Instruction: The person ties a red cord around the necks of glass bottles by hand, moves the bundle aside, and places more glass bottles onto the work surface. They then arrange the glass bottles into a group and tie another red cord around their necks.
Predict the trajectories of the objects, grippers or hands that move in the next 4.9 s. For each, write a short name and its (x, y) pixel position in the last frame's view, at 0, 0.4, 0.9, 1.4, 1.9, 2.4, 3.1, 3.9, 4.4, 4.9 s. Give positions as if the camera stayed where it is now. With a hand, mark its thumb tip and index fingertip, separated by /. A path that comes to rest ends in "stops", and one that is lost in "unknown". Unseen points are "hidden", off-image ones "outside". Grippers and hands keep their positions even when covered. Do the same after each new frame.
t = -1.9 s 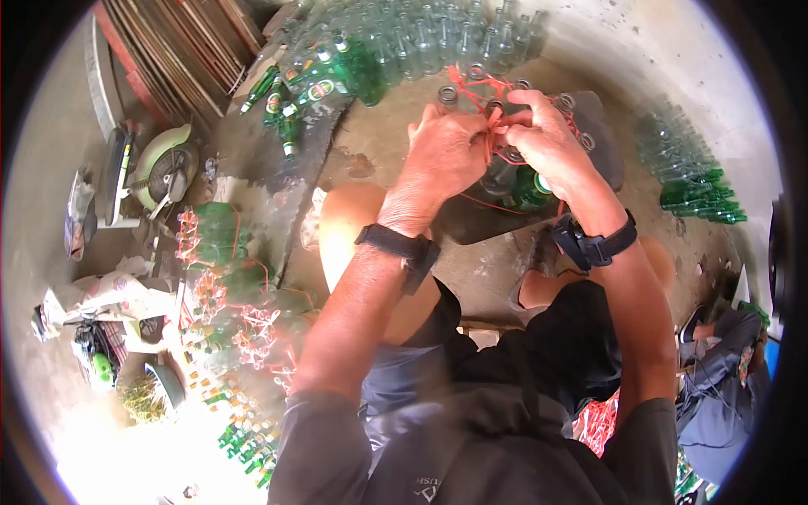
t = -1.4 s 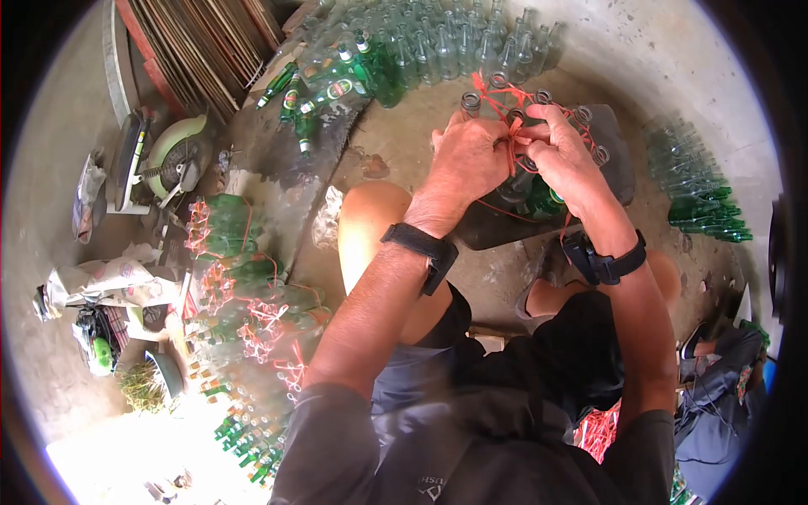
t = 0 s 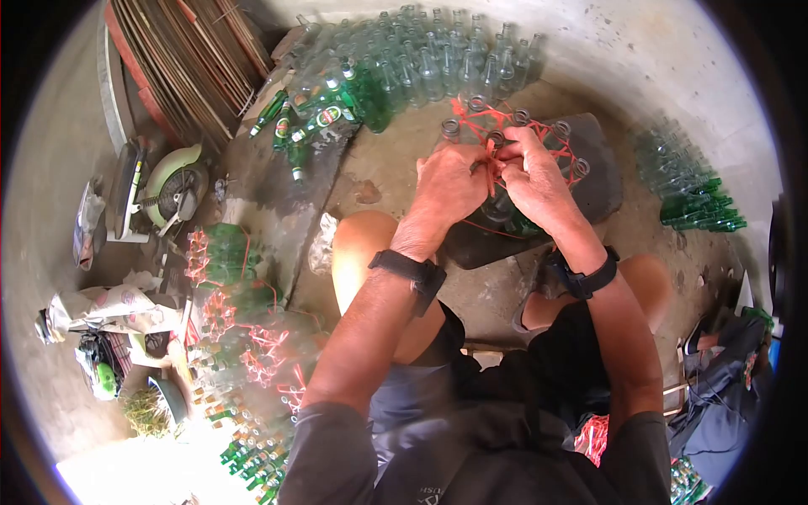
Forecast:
right hand: (510, 165)/(505, 136) (511, 159)/(504, 132) (532, 158)/(513, 138) (526, 161)/(509, 142) (516, 162)/(511, 143) (512, 162)/(508, 142) (517, 175)/(510, 153) (497, 165)/(504, 169) (507, 160)/(504, 158) (505, 157)/(502, 164)

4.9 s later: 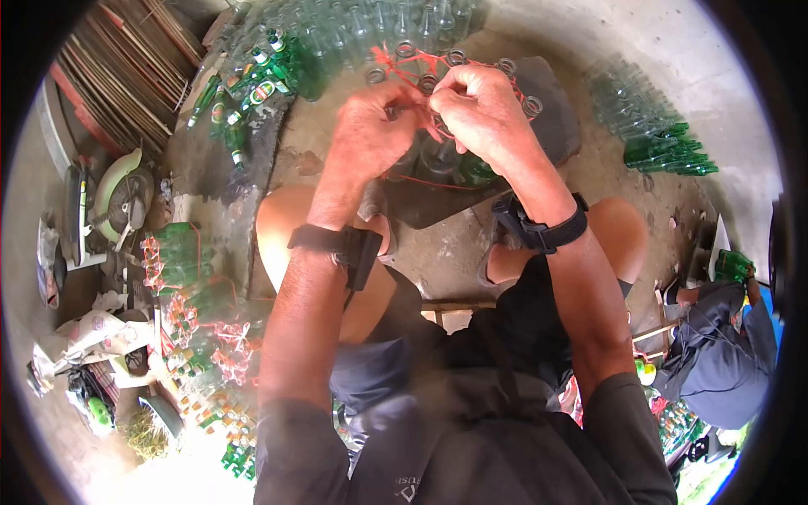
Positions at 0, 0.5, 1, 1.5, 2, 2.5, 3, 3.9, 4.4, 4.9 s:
left hand: (412, 114)/(419, 102) (414, 115)/(417, 109) (415, 113)/(418, 105) (417, 114)/(419, 106) (414, 114)/(416, 106) (392, 101)/(397, 90) (385, 95)/(387, 81) (351, 108)/(347, 95) (364, 168)/(366, 170) (382, 195)/(384, 197)
right hand: (438, 101)/(436, 109) (429, 169)/(429, 171) (425, 168)/(420, 166) (409, 183)/(411, 174) (415, 213)/(414, 196) (510, 95)/(503, 72) (581, 38)/(566, 10) (594, 130)/(600, 121) (553, 70)/(542, 53) (482, 102)/(431, 78)

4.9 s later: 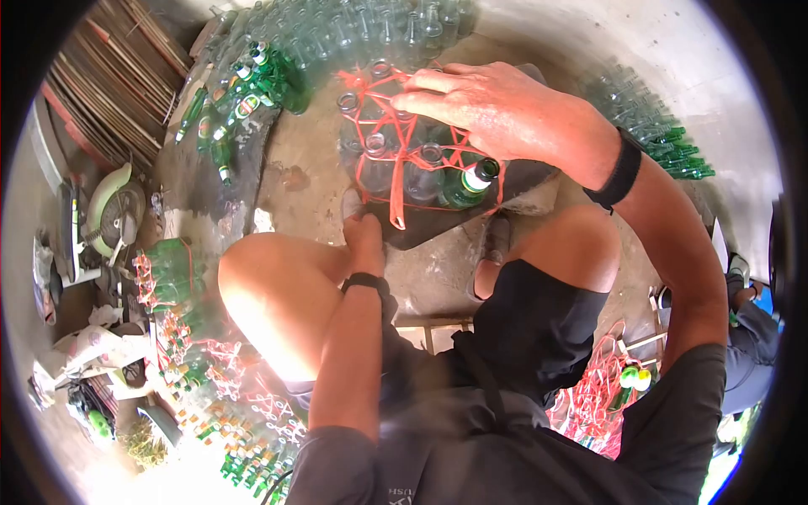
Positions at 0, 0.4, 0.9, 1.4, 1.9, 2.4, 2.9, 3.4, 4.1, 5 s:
bundle of glass bottles tied with red cord: (417, 141) (410, 155) (415, 145) (445, 136) (554, 139) (621, 186) (631, 215) (642, 171) (597, 59) (543, 60)
dark gray work board: (448, 177) (434, 191) (437, 173) (431, 164) (449, 149) (467, 139) (480, 144) (488, 147) (486, 130) (482, 115)
left hand: (368, 214)/(370, 215) (379, 217)/(382, 211) (380, 214)/(380, 209) (384, 208)/(377, 211) (382, 195)/(367, 209) (368, 177)/(359, 190) (370, 157)/(360, 167) (382, 147)/(368, 158) (464, 128)/(454, 120) (465, 129)/(457, 119)
right hand: (463, 126)/(406, 103) (451, 125)/(387, 114) (456, 133)/(391, 115) (486, 136)/(432, 108) (600, 148)/(577, 100) (658, 197)/(653, 154) (668, 231)/(668, 188) (681, 170)/(674, 128) (628, 46)/(601, 16) (565, 49)/(543, 31)

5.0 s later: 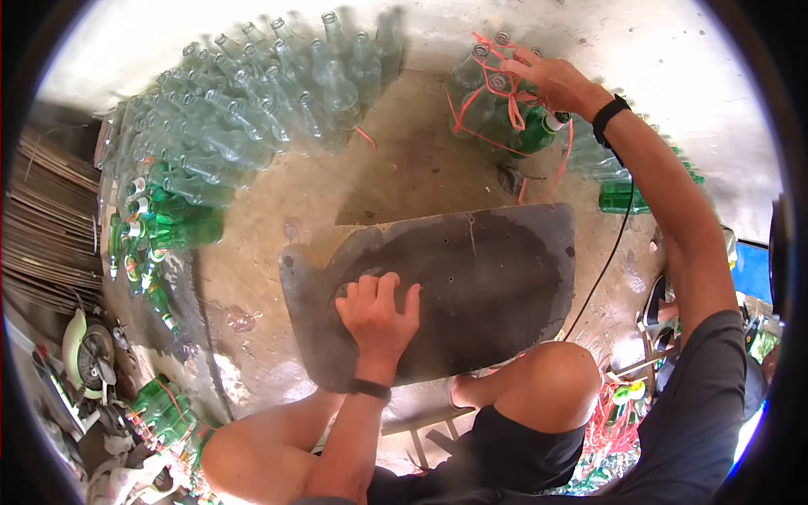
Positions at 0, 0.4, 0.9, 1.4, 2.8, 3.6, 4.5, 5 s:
dark gray work board: (432, 294) (433, 292) (433, 293) (435, 294) (432, 281) (441, 262) stops
left hand: (411, 288)/(397, 283) (412, 286)/(399, 282) (411, 288)/(398, 284) (412, 287)/(399, 286) (311, 305)/(293, 303) (242, 459)/(208, 400) (307, 418)/(313, 401) (341, 418)/(346, 400)
right hand: (542, 94)/(511, 72) (539, 89)/(509, 68) (545, 91)/(515, 70) (555, 120)/(538, 102) (556, 283)/(560, 274) (612, 369)/(616, 353) (518, 445)/(517, 434) (529, 453)/(531, 440)

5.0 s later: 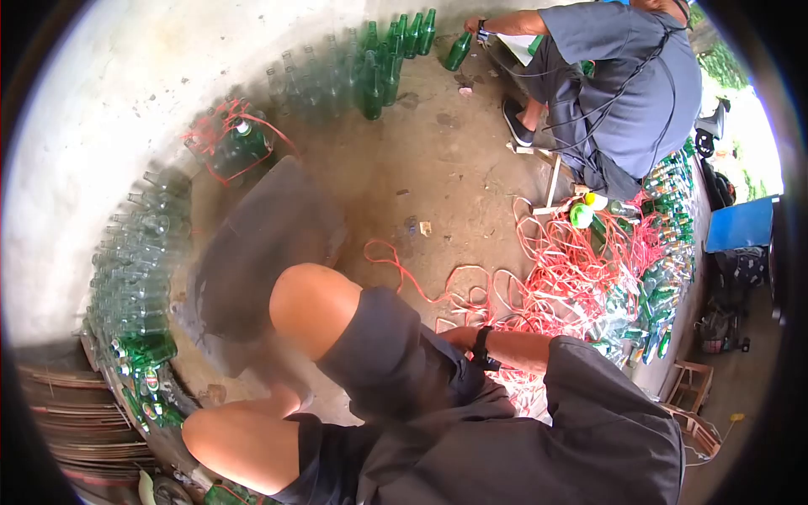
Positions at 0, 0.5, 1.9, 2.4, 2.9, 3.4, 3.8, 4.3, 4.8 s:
small wooden stool: hidden hidden (375, 389) (376, 387) (347, 379) (356, 382) stops
left hand: (266, 400)/(270, 389) (278, 422)/(279, 411) outside outside (306, 450)/(310, 446) (254, 420)/(255, 414) (225, 427)/(228, 423) (146, 406)/(145, 400) (168, 393)/(169, 391)
right hand: (435, 337)/(431, 325) (433, 333)/(429, 318) (354, 339)/(357, 320) (273, 330)/(284, 317) (234, 297)/(243, 286) (365, 277)/(362, 266) (390, 283)/(384, 274) (317, 229)/(318, 225) (167, 294)/(155, 280)

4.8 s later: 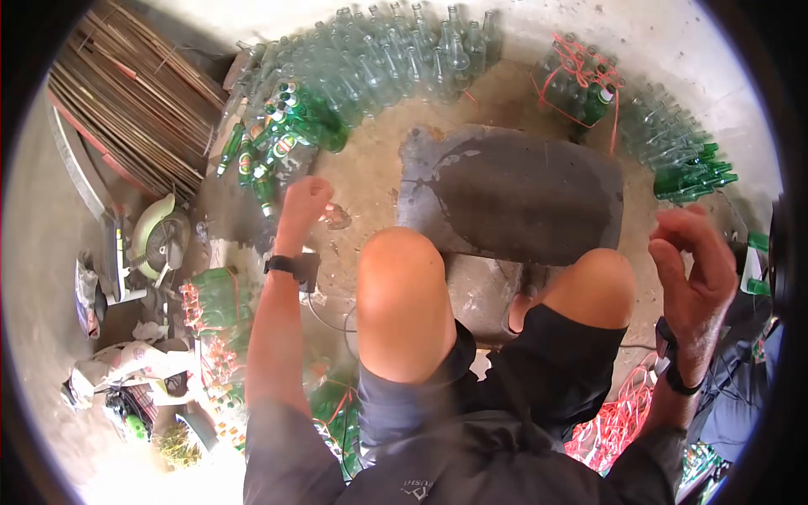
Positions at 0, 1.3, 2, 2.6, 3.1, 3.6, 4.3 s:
green glass bottle: hidden (322, 120) (324, 119) (323, 120) (322, 120) (319, 133) (397, 110)
green glass bottle: hidden (320, 131) (323, 132) (322, 134) (323, 138) (329, 159) (381, 163)
left hand: (329, 188)/(327, 185) (306, 118)/(293, 105) (313, 102)/(304, 95) (308, 106)/(298, 103) (308, 111)/(295, 111) (312, 122)/(298, 122) (374, 94)/(369, 70)
right hand: (656, 239)/(663, 218) (582, 277)/(594, 260) (579, 269)/(598, 258) (580, 278)/(603, 265) (580, 277)/(603, 266) (577, 278)/(596, 265) (577, 274)/(590, 270)

